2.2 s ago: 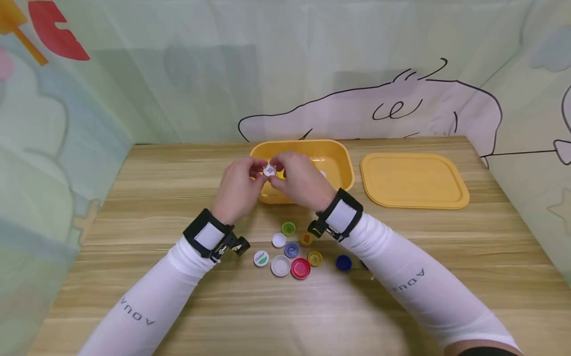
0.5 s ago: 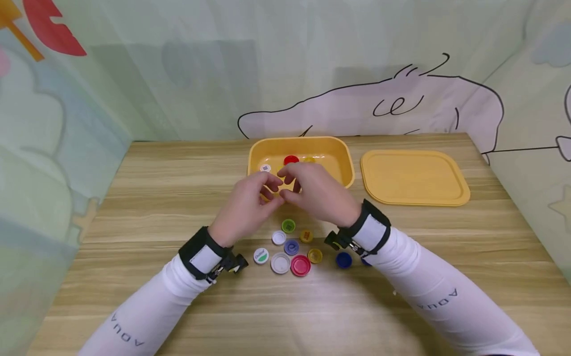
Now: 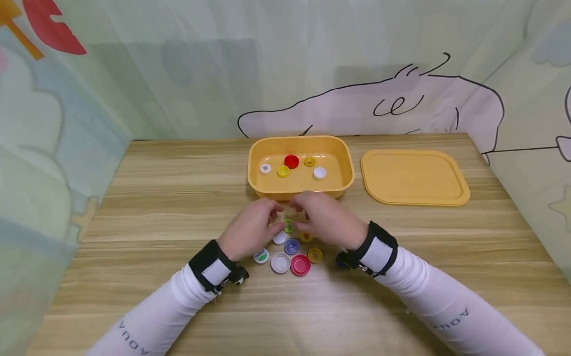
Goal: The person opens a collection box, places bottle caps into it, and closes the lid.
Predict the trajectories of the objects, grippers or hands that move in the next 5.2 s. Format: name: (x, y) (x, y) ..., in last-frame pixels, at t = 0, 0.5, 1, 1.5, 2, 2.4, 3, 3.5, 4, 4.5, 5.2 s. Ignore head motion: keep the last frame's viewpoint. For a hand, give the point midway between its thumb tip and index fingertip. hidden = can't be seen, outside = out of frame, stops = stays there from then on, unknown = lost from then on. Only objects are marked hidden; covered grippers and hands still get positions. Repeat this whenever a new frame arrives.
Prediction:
green bottle cap: (288, 225) (288, 224) (288, 222) (290, 213) (296, 192) (299, 174) (304, 162) (303, 169) stops
left hand: (291, 218) (295, 224) (294, 224) (295, 215) (300, 193) (303, 174) (308, 161) (308, 164) (314, 167) (334, 193) (349, 221)
right hand: (296, 217) (294, 226) (293, 226) (296, 216) (302, 195) (306, 178) (311, 164) (313, 165) (321, 168) (341, 190) (357, 222)

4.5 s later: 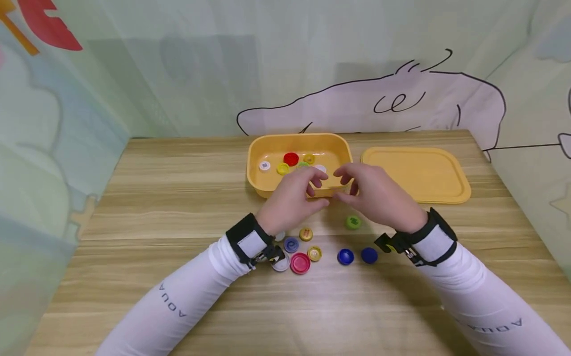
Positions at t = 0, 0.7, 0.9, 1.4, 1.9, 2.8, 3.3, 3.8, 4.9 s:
green bottle cap: (353, 222) (353, 221) (348, 222) (343, 221) (344, 204) (332, 171) (333, 182) stops
left hand: (334, 191) (349, 220) (348, 222) (346, 223) (347, 204) (335, 171) (337, 173) (346, 196) (369, 251)
right hand: (340, 188) (356, 221) (353, 224) (348, 224) (349, 207) (339, 173) (345, 175) (350, 200) (375, 256)

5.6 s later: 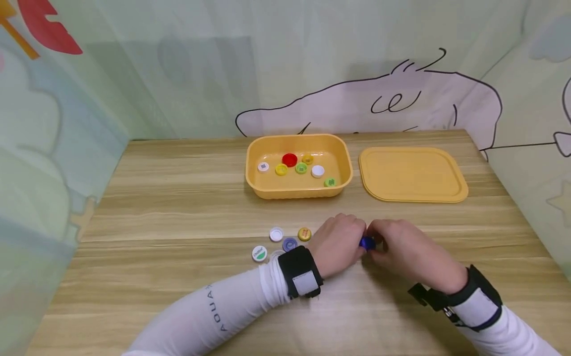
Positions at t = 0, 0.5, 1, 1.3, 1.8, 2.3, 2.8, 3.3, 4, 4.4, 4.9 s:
dark blue bottle cap: (368, 242) (357, 210) (336, 165) (334, 158) (331, 170) stops
dark blue bottle cap: (344, 256) (344, 256) (344, 256) (344, 256) (344, 256) (344, 256) (344, 256) (344, 256) (345, 256) (343, 246) (333, 216)
left hand: (368, 243) (361, 211) (340, 167) (338, 159) (337, 160) (337, 167) (342, 199) (343, 246) (345, 255) (345, 248) (338, 221)
right hand: (374, 245) (362, 214) (343, 171) (342, 163) (342, 161) (344, 170) (352, 204) (354, 247) (351, 258) (348, 249) (337, 222)

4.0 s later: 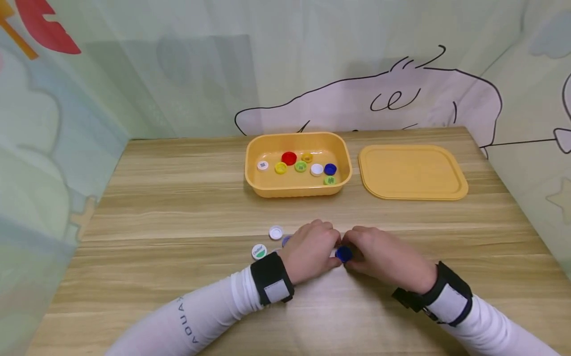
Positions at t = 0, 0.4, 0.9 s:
dark blue bottle cap: (344, 254) (342, 244) (332, 214)
left hand: (344, 254) (344, 246) (337, 220)
right hand: (350, 256) (347, 248) (336, 221)

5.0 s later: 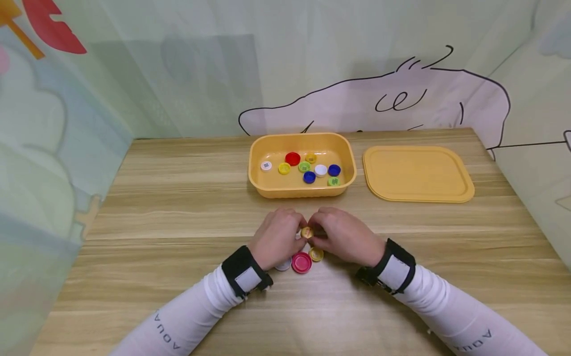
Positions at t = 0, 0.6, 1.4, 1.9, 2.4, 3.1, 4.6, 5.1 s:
gold bottle cap with red print: (307, 232) (307, 229) (300, 184) (295, 165) (297, 174) stops
plain white bottle cap: (279, 235) (279, 235) (279, 235) (279, 235) (279, 235) (279, 235) (277, 231) (275, 215)
left hand: (312, 233) (312, 230) (305, 185) (299, 166) (300, 164) (291, 189) (281, 233) (279, 217)
right hand: (314, 234) (314, 231) (307, 188) (301, 169) (305, 167) (292, 199) (280, 235) (279, 219)

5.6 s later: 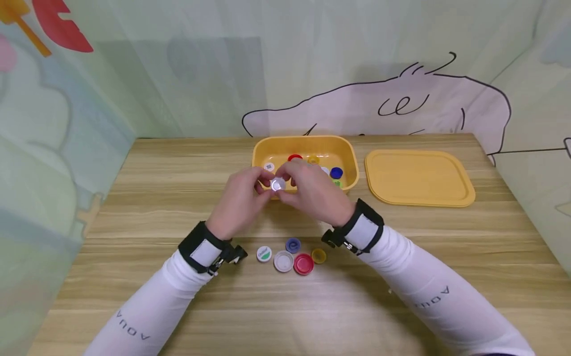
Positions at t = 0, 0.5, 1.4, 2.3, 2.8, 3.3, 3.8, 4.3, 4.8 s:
plain white bottle cap: (277, 184) (277, 165) hidden (280, 185) (280, 185) (280, 185) (280, 185) (280, 185) hidden
white bottle cap with green logo: (264, 254) (264, 254) (264, 254) (264, 254) (265, 253) (264, 250) (266, 233) (281, 197) (295, 174)
left hand: (282, 187) (281, 166) (280, 174) (270, 245) (271, 255) (270, 253) (272, 235) (286, 200) (300, 176)
right hand: (282, 187) (281, 168) (280, 179) (273, 249) (271, 256) (270, 253) (272, 237) (286, 201) (300, 178)

